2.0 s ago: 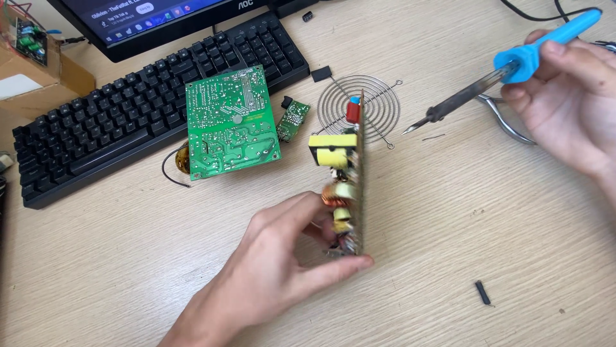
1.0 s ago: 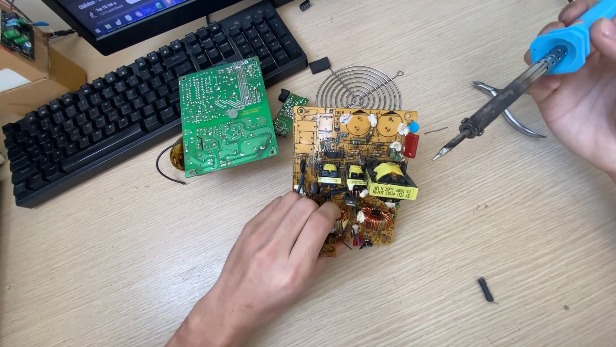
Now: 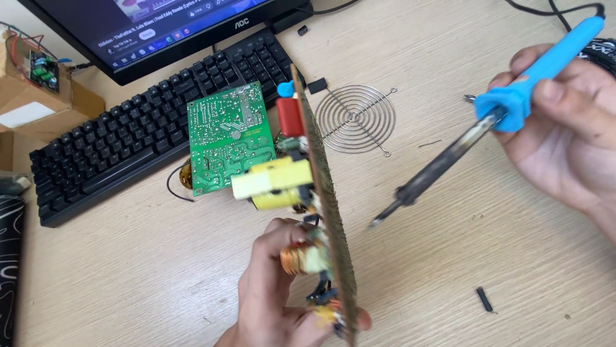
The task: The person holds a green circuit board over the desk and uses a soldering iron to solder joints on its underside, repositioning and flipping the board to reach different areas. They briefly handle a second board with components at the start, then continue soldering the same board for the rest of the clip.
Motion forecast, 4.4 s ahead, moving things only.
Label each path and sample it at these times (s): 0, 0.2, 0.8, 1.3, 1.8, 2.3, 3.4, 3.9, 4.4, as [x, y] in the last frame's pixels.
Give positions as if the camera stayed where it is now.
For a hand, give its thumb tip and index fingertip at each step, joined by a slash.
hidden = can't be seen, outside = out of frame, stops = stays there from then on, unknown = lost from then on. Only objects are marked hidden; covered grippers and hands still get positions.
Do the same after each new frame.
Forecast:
olive-green and tan circuit board with yellow transformers: [320, 202] [316, 199] [337, 202] [330, 200] [317, 181] [311, 185] [344, 215] [360, 221] [358, 221]
soldering iron with blue handle: [501, 110] [475, 121] [484, 109] [462, 118] [449, 122] [444, 119] [449, 125] [451, 130] [439, 134]
left hand: [364, 317]/[307, 238] [353, 309]/[310, 233] [290, 238]/[319, 202] [296, 234]/[322, 210] [336, 251]/[318, 202] [330, 241]/[310, 206] [302, 236]/[337, 226] [329, 271]/[349, 231] [328, 271]/[349, 237]
right hand: [540, 88]/[514, 68] [512, 107]/[498, 79] [520, 90]/[509, 67] [492, 105]/[488, 79] [477, 108]/[472, 91] [472, 107]/[467, 90] [474, 108]/[466, 94] [472, 110]/[460, 99] [456, 114]/[447, 111]

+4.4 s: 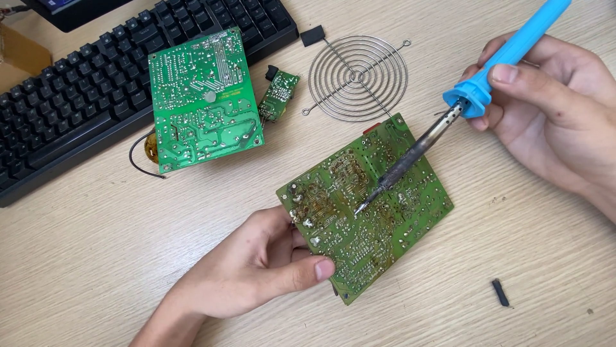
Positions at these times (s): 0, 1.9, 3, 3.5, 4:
olive-green and tan circuit board with yellow transformers: [367, 206] [338, 147] [357, 170] [368, 181] [382, 185]
soldering iron with blue handle: [467, 99] [543, 150] [506, 105] [507, 106] outside
left hand: [330, 268]/[354, 224] [311, 205]/[326, 180] [314, 220]/[336, 208] [314, 224]/[344, 197] [321, 217]/[307, 212]
right hand: [493, 73]/[479, 70] [562, 125]/[585, 136] [524, 83]/[508, 91] [529, 81]/[508, 94] outside

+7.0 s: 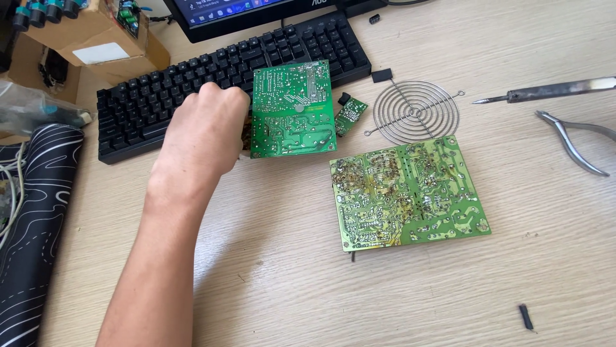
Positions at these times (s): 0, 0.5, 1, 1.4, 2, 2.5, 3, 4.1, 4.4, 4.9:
soldering iron with blue handle: hidden hidden [585, 123] [554, 142] [554, 144] [553, 145] [554, 145] [556, 144] stops
left hand: [208, 131]/[228, 125] [206, 127]/[221, 128] [358, 160]/[354, 143] [401, 192]/[396, 178] [401, 195]/[399, 181] [401, 196]/[398, 183] [401, 196]/[398, 184] [206, 124]/[207, 111] [202, 128]/[220, 115] [193, 131]/[211, 123]

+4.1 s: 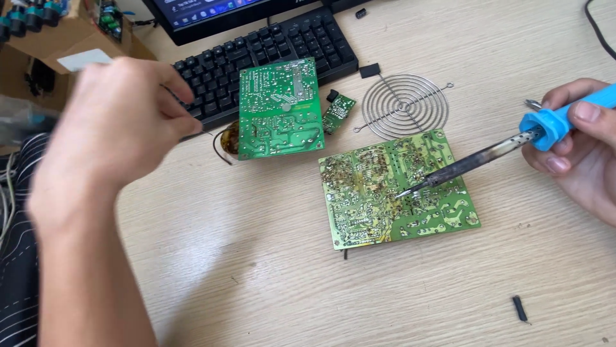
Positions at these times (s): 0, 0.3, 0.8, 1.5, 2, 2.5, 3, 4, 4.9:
small round tub of amber flux: [231, 140] [231, 140] [231, 140] [243, 158] [246, 160] [247, 159] [247, 159] [247, 160] [252, 164]
left hand: [193, 124]/[193, 111] [191, 129]/[208, 115] [182, 132]/[200, 124] [229, 159]/[211, 136] [222, 155]/[220, 144] [221, 145]/[220, 135] [232, 148]/[221, 129] [228, 143]/[225, 136] [239, 148]/[223, 136]

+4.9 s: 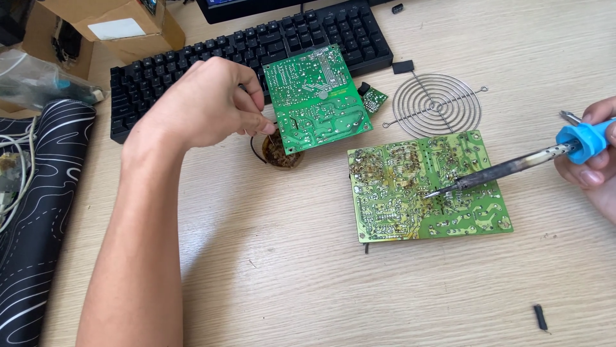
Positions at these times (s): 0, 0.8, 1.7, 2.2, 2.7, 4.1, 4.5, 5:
soldering iron with blue handle: [580, 143] [562, 145] stops
bright green circuit board with black wire: [316, 98] [327, 83] stops
left hand: [268, 133]/[254, 119] [411, 166]/[392, 141] [424, 175]/[406, 153] [425, 175]/[409, 154] [424, 175]/[409, 152] [422, 176]/[407, 155] [423, 178]/[408, 156] [426, 182]/[410, 158]
right hand: [603, 128]/[587, 125] [595, 129]/[566, 132] stops

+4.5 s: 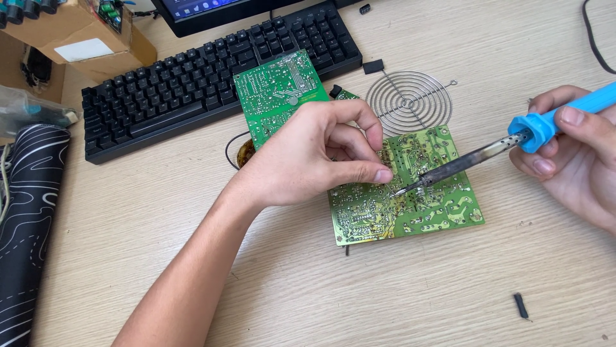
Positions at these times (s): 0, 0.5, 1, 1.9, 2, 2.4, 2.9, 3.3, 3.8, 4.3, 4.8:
olive-green and tan circuit board with yellow transformers: [403, 187] [403, 187] [403, 187] [403, 187] [403, 187] [423, 194] [420, 187] [420, 197] [438, 210] [437, 208] [428, 201]
soldering iron with blue handle: [530, 132] [531, 132] [531, 132] [549, 118] [552, 114] [572, 102] [590, 90] [583, 97] [567, 115] [536, 126] [529, 129]
left hand: [391, 177]/[375, 156] [394, 181]/[378, 158] [396, 184]/[379, 159] [297, 206]/[297, 196] [315, 205]/[301, 202] [348, 186]/[341, 196] [357, 159]/[353, 161] [364, 177]/[379, 169] [371, 205]/[396, 182] [369, 225]/[389, 181] [366, 206]/[381, 173]
right hand: [561, 113]/[535, 119] [561, 114]/[534, 118] [561, 113]/[534, 118] [582, 100]/[556, 103] [583, 95]/[560, 99] [607, 80]/[587, 88] outside/[604, 75] outside/[595, 81] [600, 91]/[569, 99] [562, 103]/[539, 111] [553, 104]/[528, 117]

